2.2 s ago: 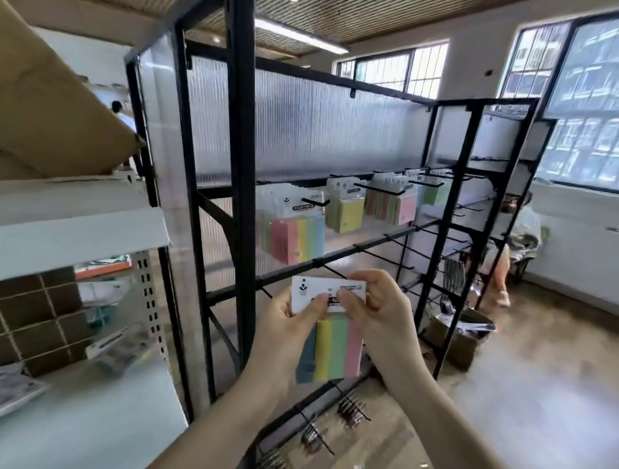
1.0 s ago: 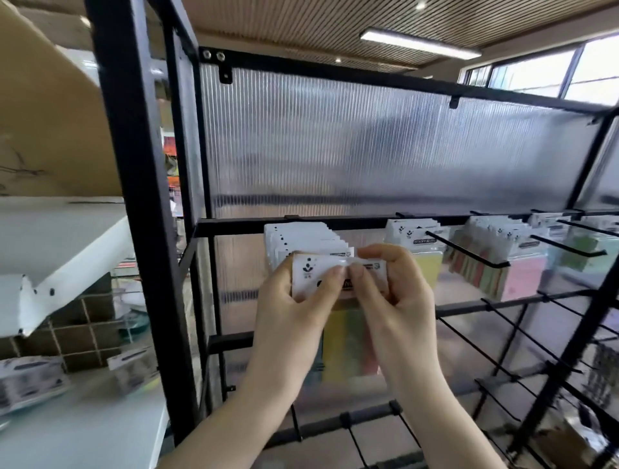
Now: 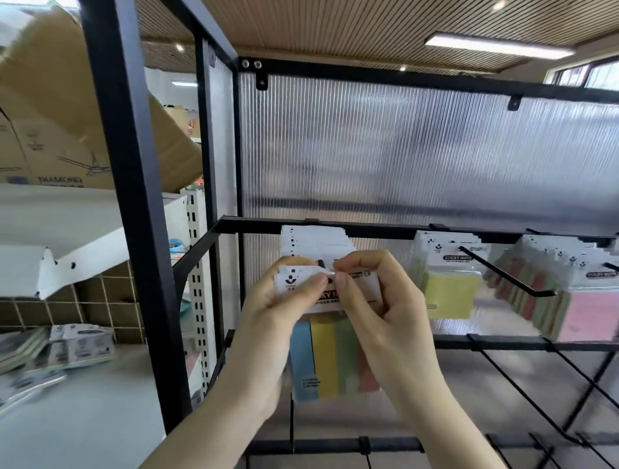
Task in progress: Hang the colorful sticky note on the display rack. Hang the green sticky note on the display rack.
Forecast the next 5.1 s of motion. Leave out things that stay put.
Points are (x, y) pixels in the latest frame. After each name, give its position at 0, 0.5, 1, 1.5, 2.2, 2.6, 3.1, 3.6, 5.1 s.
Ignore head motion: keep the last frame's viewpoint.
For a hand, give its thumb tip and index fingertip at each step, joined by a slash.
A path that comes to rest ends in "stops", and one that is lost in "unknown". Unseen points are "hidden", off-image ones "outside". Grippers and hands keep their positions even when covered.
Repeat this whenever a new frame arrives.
multicolor striped sticky note pack: (331, 334) (328, 327) (322, 312) (320, 307) (313, 309) stops
left hand: (329, 277)/(341, 269) (326, 271)/(328, 270) (319, 266)/(284, 245) (285, 303)/(291, 307) outside outside outside outside outside
right hand: (338, 275)/(333, 272) (323, 285)/(335, 268) (330, 276)/(355, 245) (344, 302)/(352, 286) (236, 452)/(222, 454) outside outside outside outside

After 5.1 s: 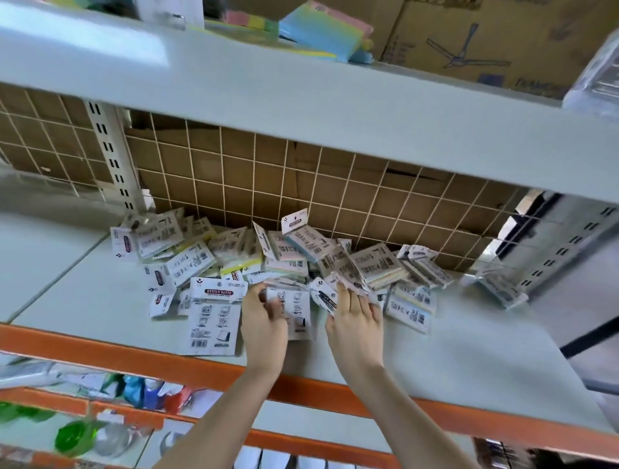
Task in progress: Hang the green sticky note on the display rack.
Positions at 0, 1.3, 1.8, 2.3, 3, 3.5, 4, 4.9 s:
pink sticky note pack: (292, 309) (305, 305) (389, 355) (503, 421) outside outside outside outside
green sticky note pack: (331, 294) (378, 289) (430, 349) outside outside outside outside outside
left hand: (270, 294)/(264, 281) (301, 295)/(309, 275) unknown
right hand: (336, 329)/(343, 299) (399, 274)/(398, 266) (427, 300)/(419, 300) (583, 378)/(580, 390) outside outside outside outside

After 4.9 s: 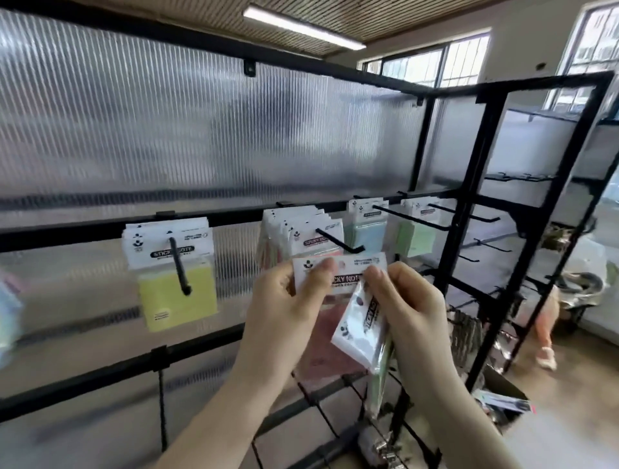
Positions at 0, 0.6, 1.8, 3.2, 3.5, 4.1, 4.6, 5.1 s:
pink sticky note pack: (329, 319) (356, 294) (323, 273) stops
green sticky note pack: (375, 348) (391, 310) (382, 318) (495, 250) (487, 248) (432, 232) (421, 229) (421, 229)
left hand: (341, 259)/(349, 273) (357, 243)/(362, 250) (340, 288)/(333, 309) (488, 216)/(474, 237) (475, 219)/(474, 239) (416, 226)/(409, 231) (397, 252)/(396, 260) (350, 315)/(348, 317)
right hand: (366, 265)/(378, 304) (382, 244)/(382, 276) (389, 264)/(383, 279) (500, 211)/(498, 222) (488, 213)/(489, 224) (440, 221)/(444, 217) (413, 261)/(413, 258) (362, 301)/(359, 305)

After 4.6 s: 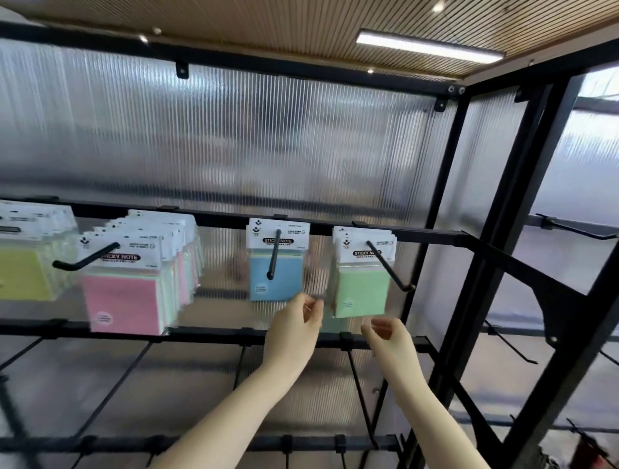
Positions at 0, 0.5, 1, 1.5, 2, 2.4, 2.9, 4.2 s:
left hand: (321, 300)/(321, 311) (189, 357)/(200, 359) outside outside outside outside outside outside
right hand: (362, 322)/(369, 318) (230, 347)/(223, 349) outside outside outside outside outside outside

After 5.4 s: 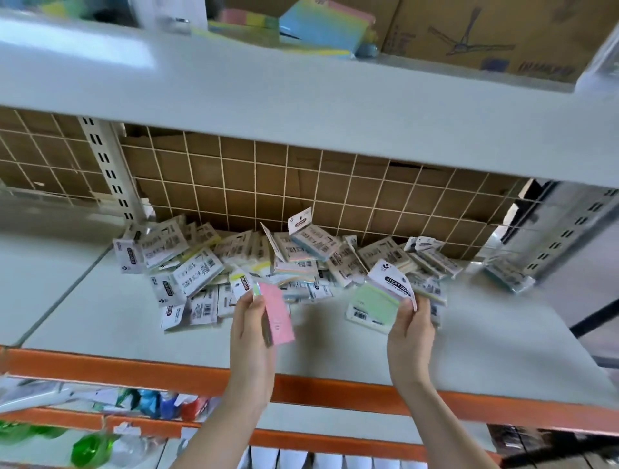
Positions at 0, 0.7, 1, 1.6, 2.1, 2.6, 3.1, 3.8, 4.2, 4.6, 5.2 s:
pink sticky note pack: (272, 309) (341, 305) (418, 312) outside outside outside outside outside outside outside outside
green sticky note pack: (381, 296) (437, 306) (511, 334) outside outside outside outside outside outside outside outside
left hand: (262, 294)/(272, 290) (340, 293)/(337, 296) (417, 298)/(416, 298) outside outside outside outside outside outside outside outside
right hand: (408, 298)/(397, 305) (474, 302)/(461, 301) (551, 316)/(537, 330) outside outside outside outside outside outside outside outside

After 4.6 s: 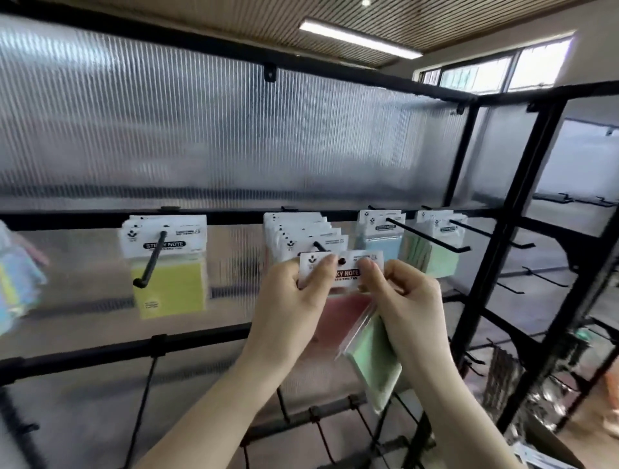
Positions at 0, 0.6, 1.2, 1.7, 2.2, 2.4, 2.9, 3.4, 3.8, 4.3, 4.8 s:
pink sticky note pack: (339, 305) (319, 289) (314, 286) stops
green sticky note pack: (373, 356) (359, 341) (363, 346) (397, 368) (478, 314) (517, 296) (540, 275) (483, 259) (452, 250) stops
left hand: (336, 253)/(307, 298) (304, 263)/(278, 251) (274, 294)/(273, 314) (389, 321)/(403, 334) (485, 277)/(486, 281) (528, 255)/(524, 260) (535, 239)/(535, 243) (476, 240)/(456, 233) (435, 243)/(423, 251) (415, 282)/(411, 287) (359, 329)/(356, 326)
right hand: (360, 258)/(377, 298) (337, 264)/(357, 267) (357, 269)/(368, 275) (398, 309)/(399, 309) (480, 280)/(482, 282) (514, 262)/(524, 261) (542, 236)/(544, 247) (486, 243)/(495, 231) (456, 242)/(465, 232) (445, 282)/(446, 276) (390, 320)/(389, 319)

